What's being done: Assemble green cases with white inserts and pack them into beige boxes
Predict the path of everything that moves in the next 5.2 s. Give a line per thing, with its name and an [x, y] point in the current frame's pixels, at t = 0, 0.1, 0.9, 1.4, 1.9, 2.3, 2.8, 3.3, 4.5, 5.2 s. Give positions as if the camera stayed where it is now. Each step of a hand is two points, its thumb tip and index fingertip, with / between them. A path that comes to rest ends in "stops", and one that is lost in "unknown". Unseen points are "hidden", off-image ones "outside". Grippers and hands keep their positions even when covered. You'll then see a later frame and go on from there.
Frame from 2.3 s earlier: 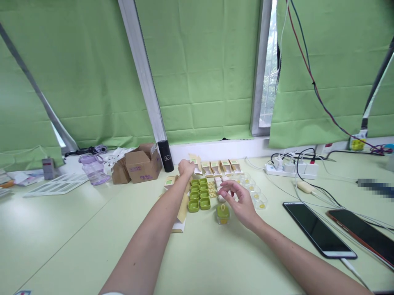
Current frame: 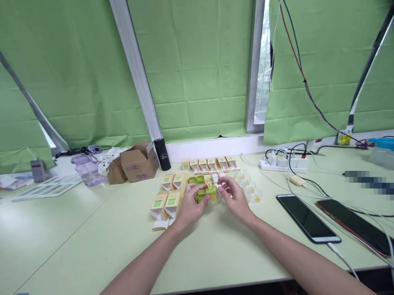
green plastic case: [211, 190] [209, 186] [211, 187] [210, 187] [209, 187] [208, 190] [207, 192] [207, 195] [194, 188] [197, 189]
clear plastic cover: [212, 197] [210, 193] [214, 189] [215, 186] [212, 192] [211, 196] [210, 197] [212, 197] [230, 181] [261, 207]
left hand: [210, 195]/[208, 186] [206, 191]/[205, 183] [204, 190]/[206, 184] [204, 189]/[204, 183] [204, 188]/[205, 183] [205, 189]/[204, 186] [204, 189]/[203, 189] [204, 193]/[205, 195] [193, 181]/[190, 186] [196, 183]/[193, 187]
right hand: [218, 187]/[218, 183] [215, 190]/[216, 184] [219, 188]/[212, 192] [219, 189]/[214, 188] [214, 197]/[217, 182] [211, 200]/[215, 185] [211, 201]/[214, 187] [209, 203]/[208, 189] [233, 186]/[232, 175] [273, 209]/[267, 211]

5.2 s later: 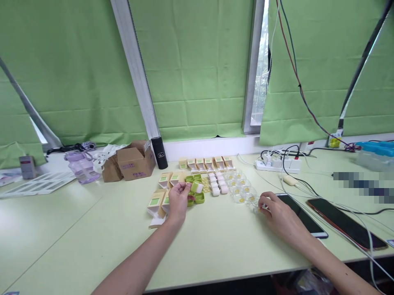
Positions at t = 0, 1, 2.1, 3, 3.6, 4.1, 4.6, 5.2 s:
green plastic case: [194, 188] [194, 189] [202, 189] [201, 191] [202, 190] [202, 188] [202, 188] [193, 185]
white insert: [199, 188] [200, 190] [210, 189] [207, 191] [208, 190] [208, 187] [208, 186] [217, 179]
left hand: [194, 182]/[190, 186] [195, 187]/[194, 189] [200, 188]/[198, 185] [205, 192]/[207, 185] [206, 192]/[206, 185] [208, 192]/[205, 184] [208, 191]/[204, 185] [197, 186]/[193, 178]
right hand: [267, 207]/[261, 209] [212, 192]/[200, 186] [207, 194]/[210, 184] [208, 195]/[201, 186] [207, 194]/[204, 188] [206, 189]/[206, 187] [207, 188]/[205, 188] [221, 177]/[218, 180]

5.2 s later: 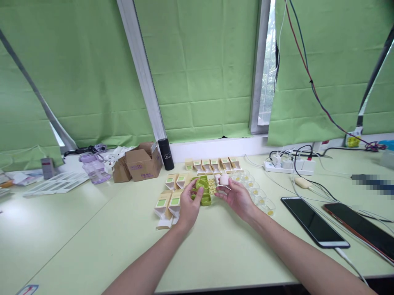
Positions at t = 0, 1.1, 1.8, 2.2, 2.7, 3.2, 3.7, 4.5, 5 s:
green plastic case: [199, 186] [202, 186] [203, 186] [204, 186] [205, 186] [206, 186] [206, 187] [214, 189] [215, 190]
white insert: [224, 180] [229, 180] [232, 197] [233, 199] [234, 197] [231, 195] hidden hidden hidden
left hand: [203, 187]/[199, 179] [204, 189]/[200, 179] [206, 189]/[201, 179] [206, 189]/[202, 180] [206, 190]/[202, 180] [209, 191]/[204, 183] [202, 184]/[208, 186] [210, 190]/[206, 183] [210, 192]/[210, 187]
right hand: [227, 178]/[224, 181] [225, 185]/[224, 177] [239, 198]/[234, 198] [240, 199]/[233, 198] [241, 195]/[234, 192] [230, 190]/[223, 186] [212, 195]/[208, 181] [214, 196]/[213, 183] [214, 197]/[212, 183]

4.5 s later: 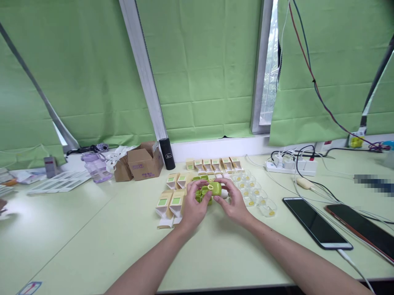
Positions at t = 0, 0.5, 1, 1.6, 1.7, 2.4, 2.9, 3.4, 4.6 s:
left hand: [211, 190]/[207, 183] [211, 192]/[211, 187] [210, 191]/[210, 189] [208, 192]/[209, 193] [208, 192]/[209, 193] [210, 191]/[209, 188] [212, 195]/[209, 184] [214, 196]/[212, 183] [213, 199]/[216, 188]
right hand: [215, 196]/[214, 183] [215, 197]/[213, 183] [215, 198]/[212, 184] [214, 199]/[210, 185] [213, 200]/[210, 185] [213, 197]/[210, 183] [216, 193]/[215, 176] [219, 196]/[214, 180] [220, 193]/[215, 195]

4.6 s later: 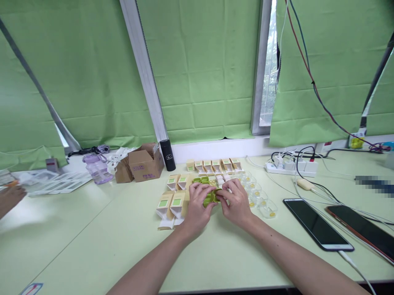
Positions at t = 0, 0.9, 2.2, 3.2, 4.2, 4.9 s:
green plastic case: [212, 195] [212, 194] [207, 187] [204, 184] [197, 182] [206, 200]
left hand: [214, 200]/[217, 189] [213, 199]/[216, 188] [205, 193]/[206, 182] [205, 190]/[202, 179] [193, 180]/[197, 185] [209, 197]/[208, 205]
right hand: [221, 194]/[215, 196] [221, 193]/[217, 197] [219, 194]/[216, 198] [220, 197]/[218, 198] [212, 226]/[216, 229] [223, 191]/[222, 196]

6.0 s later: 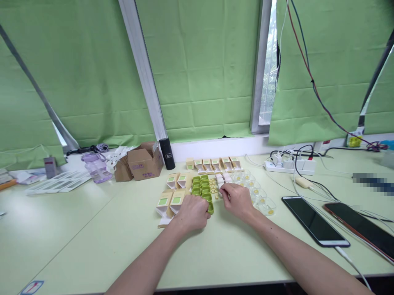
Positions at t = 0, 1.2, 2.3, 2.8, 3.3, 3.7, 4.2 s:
closed beige box with green label: [190, 163] [190, 163] [190, 163] [191, 163] [199, 154] [231, 200] [229, 208]
left hand: [207, 214]/[202, 221] [192, 181]/[193, 179] [190, 168]/[188, 159] [192, 166]/[189, 160] [193, 159]/[194, 151] [219, 202]/[222, 193] [215, 212]/[222, 197]
right hand: [223, 190]/[222, 194] [221, 193]/[221, 198] [215, 198]/[215, 197] [215, 197]/[217, 197] [233, 183]/[232, 185] [238, 188]/[233, 177] [238, 205]/[225, 188]

